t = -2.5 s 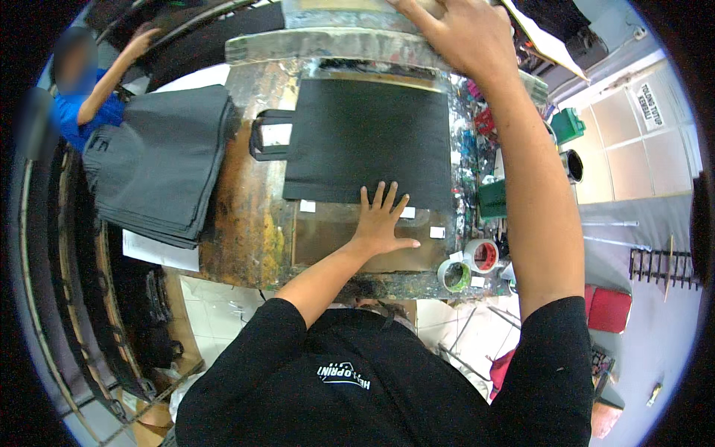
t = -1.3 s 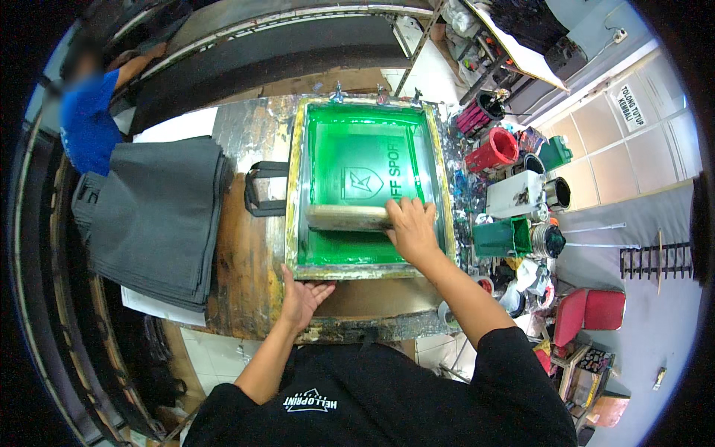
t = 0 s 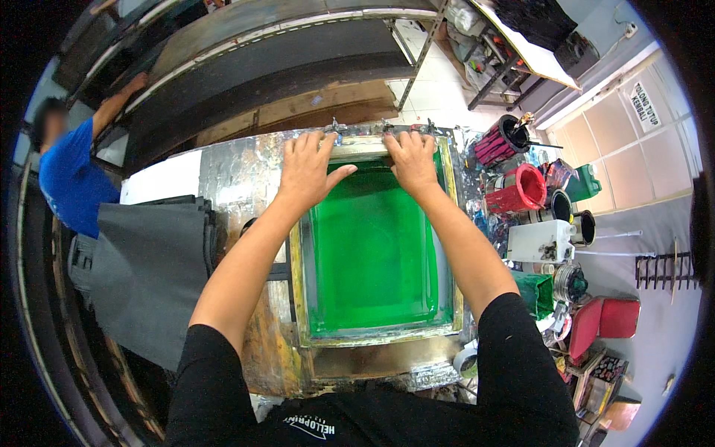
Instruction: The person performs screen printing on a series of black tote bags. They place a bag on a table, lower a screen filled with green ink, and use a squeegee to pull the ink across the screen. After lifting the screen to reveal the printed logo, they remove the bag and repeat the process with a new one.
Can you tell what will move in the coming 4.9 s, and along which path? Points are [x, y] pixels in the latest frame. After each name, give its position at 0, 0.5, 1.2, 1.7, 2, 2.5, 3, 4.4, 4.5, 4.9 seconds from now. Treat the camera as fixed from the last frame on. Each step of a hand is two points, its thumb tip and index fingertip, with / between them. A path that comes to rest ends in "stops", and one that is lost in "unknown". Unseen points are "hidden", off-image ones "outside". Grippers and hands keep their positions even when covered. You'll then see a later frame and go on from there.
wooden squeegee: [360, 150] [367, 168] [373, 300] [379, 319] [378, 322] [397, 276] [406, 179] [394, 173] [393, 168] [395, 197]
screen printing frame with green ink: [374, 240] [374, 240] [374, 240] [374, 240] [377, 240] [385, 222] [390, 191] [386, 175] [388, 169] [379, 192]
black tote bag: [274, 266] [274, 266] [274, 266] [274, 266] [274, 266] [274, 266] [375, 249] [65, 262] stops
black tote bag: hidden hidden hidden hidden hidden hidden hidden [167, 276] [163, 268] [157, 262]
left hand: [350, 167]/[331, 136] [353, 176]/[327, 169] [361, 309]/[338, 303] [326, 337]/[293, 310] [318, 339]/[299, 313] [273, 314]/[238, 278] [314, 289]/[285, 277] [199, 331]/[170, 311] [202, 330]/[176, 311] [189, 322]/[178, 309]
right hand: [396, 158]/[388, 142] [396, 169]/[389, 161] [406, 298]/[400, 290] [401, 328]/[399, 313] [404, 334]/[404, 318] [418, 286]/[457, 258] [442, 188]/[493, 167] [459, 183]/[499, 169] [461, 182]/[500, 167] [438, 210]/[482, 188]

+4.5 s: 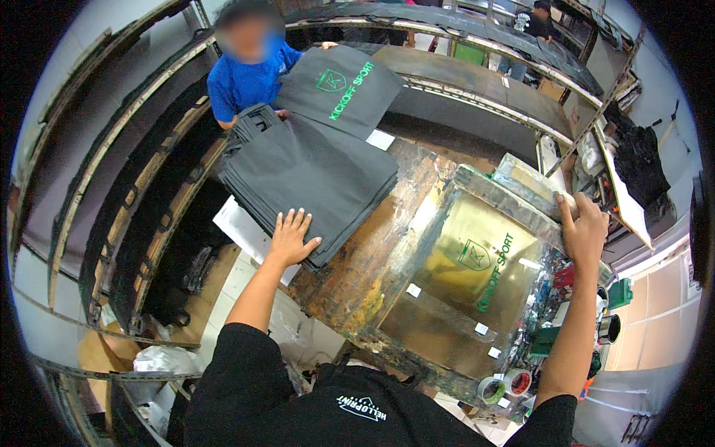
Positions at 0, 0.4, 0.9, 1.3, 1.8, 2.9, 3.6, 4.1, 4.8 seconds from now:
wooden squeegee: [536, 188] [534, 198] [538, 185] [535, 184] [541, 182] [480, 278] [482, 247] [496, 205] [495, 203]
screen printing frame with green ink: [520, 207] [513, 214] [515, 204] [520, 212] [523, 210] [485, 260] [481, 261] stops
black tote bag: [313, 184] [308, 178] [386, 217] [434, 247] [473, 263] [409, 217] stops
left hand: [318, 239]/[307, 213] [309, 227]/[304, 215] [428, 283]/[417, 280] [430, 340]/[440, 301] [467, 356]/[479, 317] [390, 268]/[409, 286] [390, 277]/[403, 295] [400, 298]/[393, 335] [487, 203]/[476, 191]
right hand: [561, 199]/[575, 209] [550, 206]/[566, 215] [552, 189]/[567, 204] [549, 187]/[565, 197] [552, 183]/[568, 190] [493, 304]/[507, 281] [494, 268]/[504, 247] [508, 221]/[515, 202] [510, 222]/[512, 207]

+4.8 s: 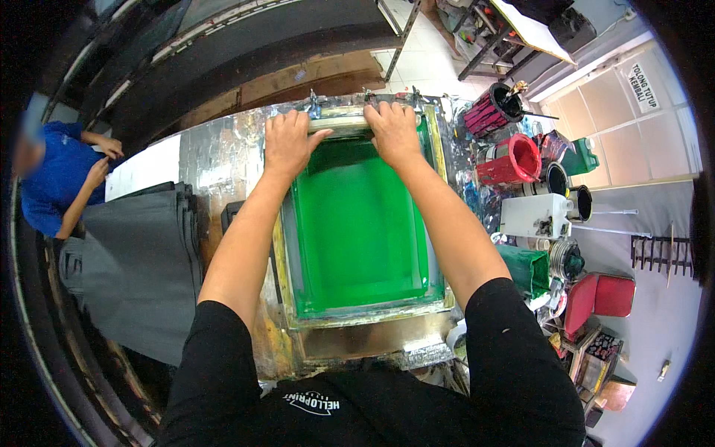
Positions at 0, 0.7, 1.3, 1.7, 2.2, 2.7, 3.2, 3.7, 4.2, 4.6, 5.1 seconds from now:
wooden squeegee: [341, 123] [360, 260] [361, 289] [369, 296] [349, 203] [355, 122] [347, 101] [385, 89] [363, 80] [341, 112] [335, 107]
screen printing frame with green ink: [363, 215] [363, 215] [363, 215] [359, 211] [365, 184] [364, 140] [360, 129] [380, 122] [370, 102] [349, 111] [349, 116]
black tote bag: [231, 215] [231, 215] [231, 215] [231, 215] [231, 215] [359, 209] [247, 229] [82, 132] stops
black tote bag: hidden hidden hidden hidden hidden hidden hidden hidden [157, 240] [156, 238] [254, 220]
left hand: [329, 132]/[304, 126] [346, 269]/[322, 265] [320, 310]/[280, 283] [316, 313]/[286, 288] [263, 269]/[203, 235] [297, 267]/[277, 263] [124, 241]/[132, 249] [135, 309]/[121, 307] [193, 319]/[167, 300] [173, 308]/[164, 296] [332, 294]/[306, 260]
right hand: [378, 131]/[370, 111] [395, 256]/[389, 249] [390, 293]/[385, 279] [398, 304]/[391, 291] [394, 224]/[443, 175] [400, 128]/[468, 101] [411, 121]/[472, 99] [473, 112]/[500, 73] [454, 92]/[490, 81] [412, 140]/[462, 95] [391, 121]/[460, 83]

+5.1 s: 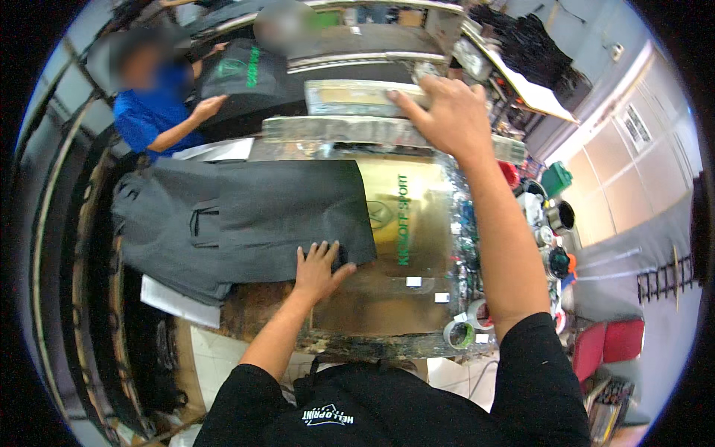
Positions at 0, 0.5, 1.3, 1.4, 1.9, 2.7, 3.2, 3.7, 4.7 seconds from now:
wooden squeegee: [374, 98] [383, 96] [378, 121] [378, 164] [377, 250] [373, 168] [370, 150] [373, 154] [373, 273]
screen printing frame with green ink: [380, 132] [383, 135] [386, 146] [385, 179] [380, 219] stops
black tote bag: [293, 220] [380, 221] [290, 209] stops
left hand: [348, 270]/[332, 243] [414, 305]/[413, 262] [329, 230]/[334, 199] [255, 214]/[307, 202] [296, 274]/[327, 280] [297, 285]/[321, 293] [325, 272]/[323, 295] [364, 159]/[347, 150] [360, 279]/[343, 271]
right hand: [393, 98]/[428, 96] [389, 83]/[431, 97] [395, 132]/[430, 121] [394, 176]/[423, 158] [407, 265]/[408, 236] [397, 181]/[396, 158] [397, 159]/[394, 137] [397, 160]/[392, 151] [399, 274]/[395, 266]

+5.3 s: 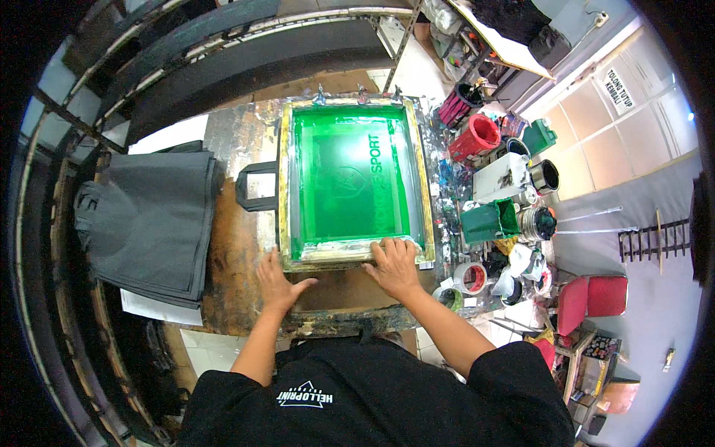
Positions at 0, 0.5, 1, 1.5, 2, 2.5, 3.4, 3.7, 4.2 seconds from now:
wooden squeegee: [355, 249] [352, 242] [336, 91] [343, 56] [341, 58] [357, 58] [358, 66] [358, 68] [350, 67]
screen printing frame with green ink: [353, 184] [356, 183] [351, 129] [347, 104] [341, 93] [355, 94] [358, 97] [354, 96] [351, 95]
black tote bag: [256, 187] [256, 187] [256, 187] [353, 183] [351, 170] [175, 149] [135, 198] stops
left hand: [312, 277]/[282, 248] [299, 274]/[269, 245] [270, 181]/[235, 166] [302, 230]/[276, 215] [274, 177]/[272, 157] [97, 158]/[96, 137] [143, 248]/[125, 250] [199, 261]/[182, 248] [199, 268]/[178, 252]
right hand: [367, 266]/[374, 245] [364, 255]/[383, 233] [367, 91]/[410, 86] [388, 50]/[424, 53] [393, 49]/[414, 39] [403, 53]/[423, 46] [402, 63]/[424, 57] [400, 62]/[423, 58] [395, 63]/[423, 62]

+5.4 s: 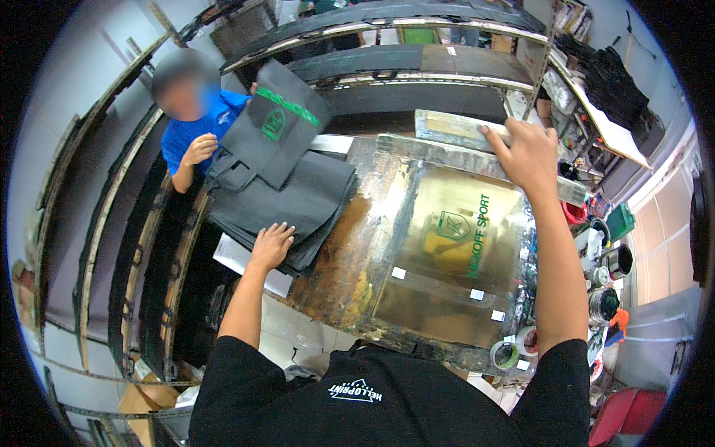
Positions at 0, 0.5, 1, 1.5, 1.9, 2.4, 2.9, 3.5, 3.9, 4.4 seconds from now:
wooden squeegee: [469, 131] [471, 130] [467, 128] [466, 129] [470, 128] [469, 129] [464, 175] [459, 245] [455, 251] [451, 241]
screen printing frame with green ink: [464, 160] [464, 158] [470, 158] [474, 161] [470, 158] [474, 161] [465, 187] [457, 222] stops
black tote bag: [293, 207] [397, 214] [431, 223] [457, 234] [457, 234] [457, 232] [380, 206] stops
left hand: [292, 240]/[291, 229] [444, 266]/[436, 255] [446, 309]/[449, 269] [471, 324]/[475, 284] [471, 326]/[472, 285] [466, 305]/[455, 269] [372, 205]/[402, 197] [376, 256]/[395, 270] [370, 254]/[393, 268] [374, 259]/[395, 273]
right hand: [483, 131]/[512, 140] [484, 128]/[514, 138] [483, 126]/[511, 133] [482, 125]/[511, 132] [485, 128]/[514, 133] [483, 131]/[511, 139] [482, 182]/[506, 179] [482, 265]/[487, 238] [477, 272]/[485, 245] [474, 259]/[478, 235]

